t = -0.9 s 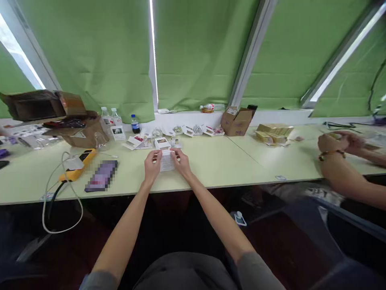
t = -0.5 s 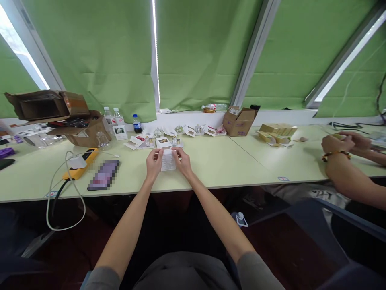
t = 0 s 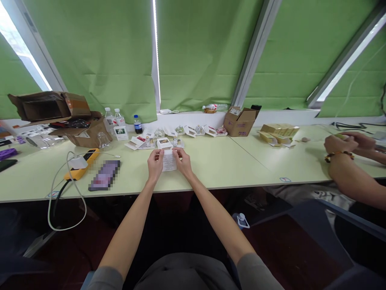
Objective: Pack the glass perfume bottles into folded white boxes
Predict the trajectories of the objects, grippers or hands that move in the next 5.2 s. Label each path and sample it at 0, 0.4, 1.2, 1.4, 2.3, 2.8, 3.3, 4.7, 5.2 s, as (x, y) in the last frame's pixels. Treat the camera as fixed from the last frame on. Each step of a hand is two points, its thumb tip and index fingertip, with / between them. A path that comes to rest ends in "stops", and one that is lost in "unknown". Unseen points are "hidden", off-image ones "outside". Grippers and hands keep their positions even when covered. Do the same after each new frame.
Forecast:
left hand: (164, 152)/(164, 153) (164, 152)/(165, 153) (164, 153)/(164, 153) (163, 154)/(165, 153) (163, 154)/(164, 154) (161, 155)/(162, 151) (165, 158)/(166, 157) (175, 165)/(169, 152) (176, 166)/(170, 152)

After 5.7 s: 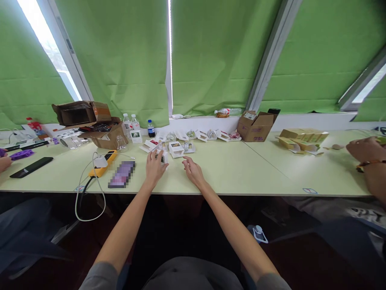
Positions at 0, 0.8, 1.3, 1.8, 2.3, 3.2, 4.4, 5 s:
white box with green picture: (162, 156) (139, 150) (136, 146) (136, 142) (139, 137) (140, 135) (136, 136) (136, 136)
left hand: (168, 164)/(164, 152) (142, 153)/(138, 144) (141, 149)/(135, 141) (135, 145)/(136, 138) (136, 139)/(137, 133) (138, 138)/(137, 130) (172, 154)/(171, 160) (169, 155)/(169, 161)
right hand: (185, 163)/(183, 158) (181, 169)/(178, 168) (178, 174)/(175, 175) (177, 177)/(175, 178) (178, 176)/(174, 175) (178, 175)/(175, 175) (188, 157)/(190, 154) (190, 158)/(192, 161)

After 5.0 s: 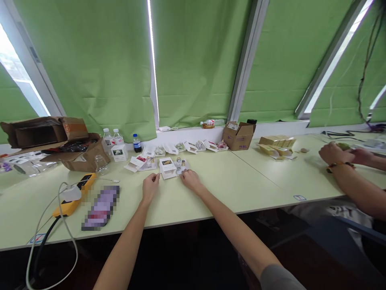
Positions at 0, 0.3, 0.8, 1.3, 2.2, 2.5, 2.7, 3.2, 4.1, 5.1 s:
white box with yellow-brown picture: (168, 168) (168, 171) (169, 182) (170, 186) (169, 186) (170, 185) (170, 184) (170, 183) (168, 183) (163, 181)
white cardboard insert sheet: (183, 171) (184, 174) (188, 183) (189, 189) (186, 184) stops
glass perfume bottle: (179, 164) (180, 167) (182, 176) (183, 180) (199, 170) (208, 172) (209, 172) stops
small gold bottle cap: (183, 164) (184, 167) (188, 176) (188, 178) (188, 178) (188, 178) (188, 178) (188, 178) (198, 174) (201, 175)
left hand: (160, 175)/(160, 181) (159, 175)/(159, 180) (157, 176)/(156, 179) (166, 183)/(157, 177) (167, 184)/(159, 179) (168, 184)/(159, 179) (166, 183)/(159, 179) (166, 181)/(160, 178) (165, 182)/(158, 177) (161, 183)/(157, 176)
right hand: (182, 175)/(184, 177) (184, 177)/(186, 180) (187, 189)/(189, 192) (183, 188)/(189, 189) (200, 170)/(203, 171) (208, 171)/(212, 174) (209, 171)/(213, 172) (199, 170)/(199, 167) (200, 175)/(198, 172) (194, 178)/(189, 175)

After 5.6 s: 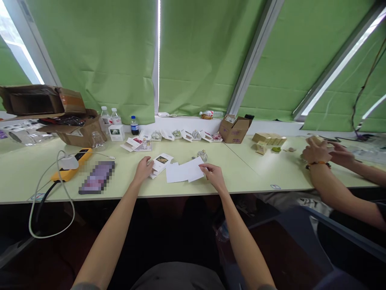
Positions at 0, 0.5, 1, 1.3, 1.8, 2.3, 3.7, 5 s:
white box with yellow-brown picture: (160, 164) (161, 164) (161, 164) (161, 164) (162, 166) (166, 166) (168, 165) (165, 168)
white cardboard insert sheet: (185, 171) (212, 174) (215, 174) (217, 174) (222, 176) stops
left hand: (153, 162)/(151, 158) (154, 160)/(152, 159) (153, 161)/(154, 161) (153, 161)/(154, 163) (153, 160)/(155, 168) (159, 164)/(157, 163) (166, 163)/(163, 161) (159, 164)/(160, 160)
right hand: (203, 168)/(200, 168) (231, 169)/(227, 168) (235, 173)/(232, 170) (232, 174)/(230, 171) (198, 167)/(195, 166) (169, 163)/(175, 169) (175, 161)/(177, 168) (170, 162)/(175, 163)

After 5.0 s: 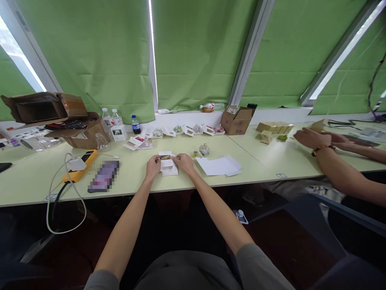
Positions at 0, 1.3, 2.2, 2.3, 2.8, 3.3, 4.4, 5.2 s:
white box with yellow-brown picture: (168, 164) (168, 153) (168, 154) (169, 156) (170, 166) (171, 169) stops
left hand: (161, 160)/(162, 157) (159, 153)/(163, 152) (164, 157)/(159, 150) (165, 158)/(159, 149) (165, 157)/(162, 148) (166, 159)/(166, 155) (166, 158)/(165, 155) (167, 159)/(167, 152)
right hand: (171, 158)/(177, 158) (173, 155)/(171, 153) (174, 155)/(175, 146) (175, 155)/(178, 144) (176, 156)/(173, 148) (175, 157)/(172, 153) stops

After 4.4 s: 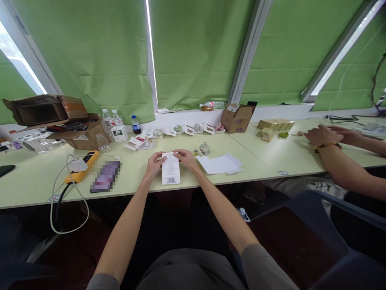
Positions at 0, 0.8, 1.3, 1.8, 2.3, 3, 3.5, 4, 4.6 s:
white box with yellow-brown picture: (171, 168) (172, 168) (173, 169) (173, 168) (169, 166) (171, 161) (168, 157) (167, 157) (168, 153)

